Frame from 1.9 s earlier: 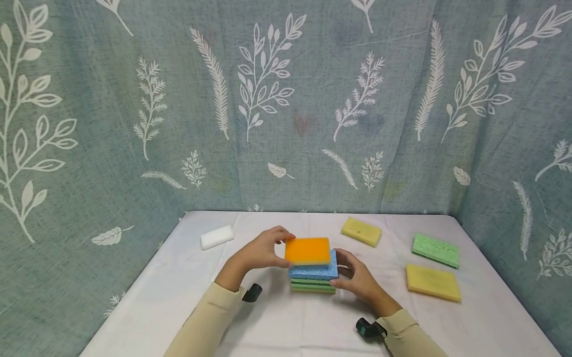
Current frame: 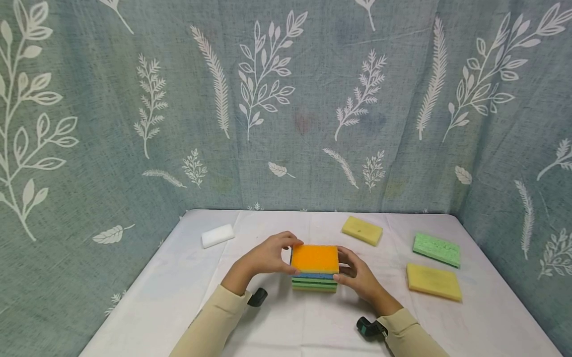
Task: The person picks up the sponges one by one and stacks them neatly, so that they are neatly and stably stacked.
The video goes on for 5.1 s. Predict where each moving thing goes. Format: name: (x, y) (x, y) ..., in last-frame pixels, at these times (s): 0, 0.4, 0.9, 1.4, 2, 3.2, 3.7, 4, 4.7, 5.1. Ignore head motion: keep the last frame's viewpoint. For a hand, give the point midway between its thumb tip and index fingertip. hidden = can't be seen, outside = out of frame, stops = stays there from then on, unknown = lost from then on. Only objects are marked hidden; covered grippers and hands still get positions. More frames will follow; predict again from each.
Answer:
left hand: (292, 258) (293, 258) (293, 259) (293, 259) (283, 254) (216, 234) (205, 232) (203, 235) (205, 237) (212, 233)

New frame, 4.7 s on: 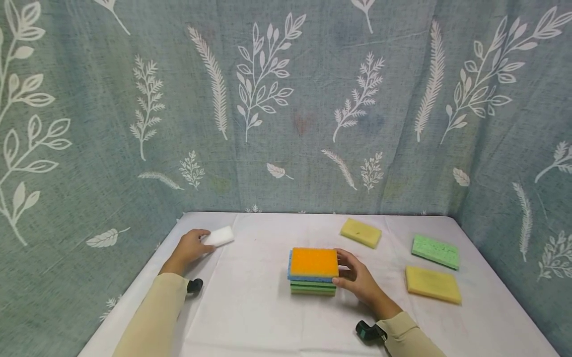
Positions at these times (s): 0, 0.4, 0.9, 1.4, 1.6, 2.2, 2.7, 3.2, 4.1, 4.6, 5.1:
white sponge: (218, 237) (225, 234) (237, 233) (250, 234) (255, 233) (269, 235) (288, 240) (301, 249) (316, 257) stops
left hand: (203, 239) (209, 235) (223, 235) (235, 236) (240, 235) (254, 238) (271, 244) (284, 252) (299, 259) stops

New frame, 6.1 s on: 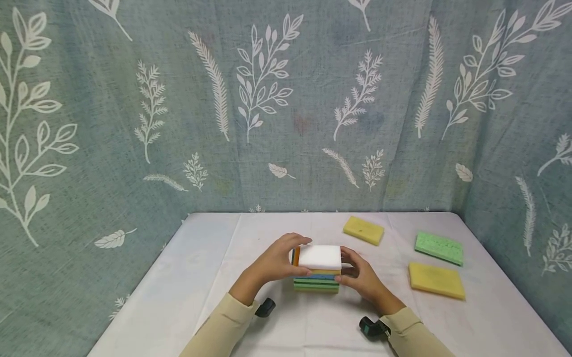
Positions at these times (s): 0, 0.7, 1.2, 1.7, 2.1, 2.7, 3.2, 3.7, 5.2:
plain yellow sponge: (437, 281) (437, 281) (437, 281) (437, 281) (437, 281) (434, 280) (415, 266) (386, 253) (330, 248)
right hand: (325, 261) (329, 260) (353, 268) (405, 274) (429, 285) (430, 283) (411, 266) (383, 253) (327, 245)

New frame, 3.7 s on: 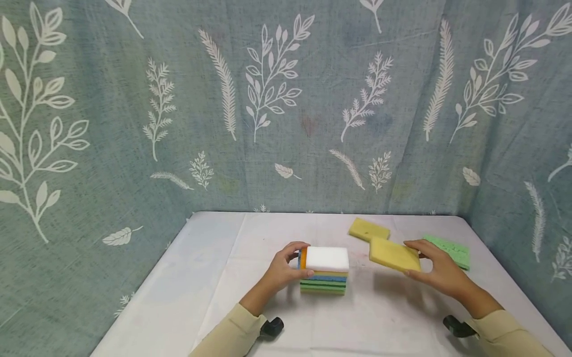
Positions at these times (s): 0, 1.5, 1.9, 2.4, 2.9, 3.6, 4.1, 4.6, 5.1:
plain yellow sponge: (395, 256) (338, 250) (328, 251) stops
left hand: (302, 258) (302, 257) (303, 257) (303, 256) (303, 256) (304, 256) (303, 256) (299, 250) (296, 246)
right hand: (391, 256) (335, 247) (327, 248) (328, 249) (331, 246) (331, 246) (331, 247) (337, 248) (350, 239)

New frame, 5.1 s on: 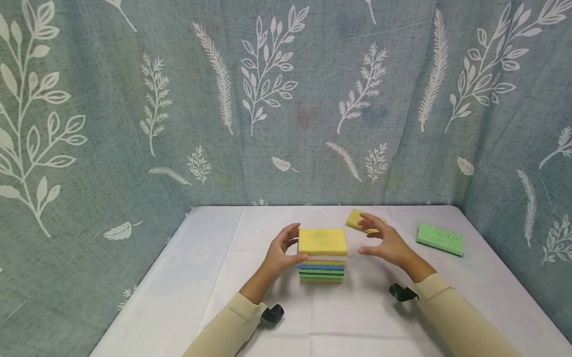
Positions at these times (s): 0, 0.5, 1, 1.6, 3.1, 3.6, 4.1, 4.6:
right hand: (347, 231) (360, 221) (362, 220) (361, 224) (364, 224) (362, 226) (360, 223) (359, 220)

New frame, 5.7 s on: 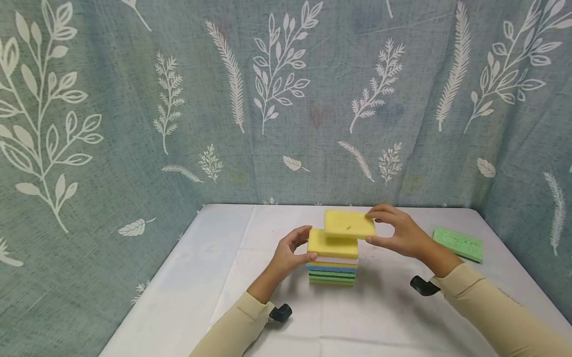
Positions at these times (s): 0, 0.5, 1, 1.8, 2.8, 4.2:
yellow sponge with dark mark: (349, 224) (341, 232) (335, 236) stops
right hand: (354, 229) (345, 235) (341, 238) (338, 239) (338, 238) (387, 236)

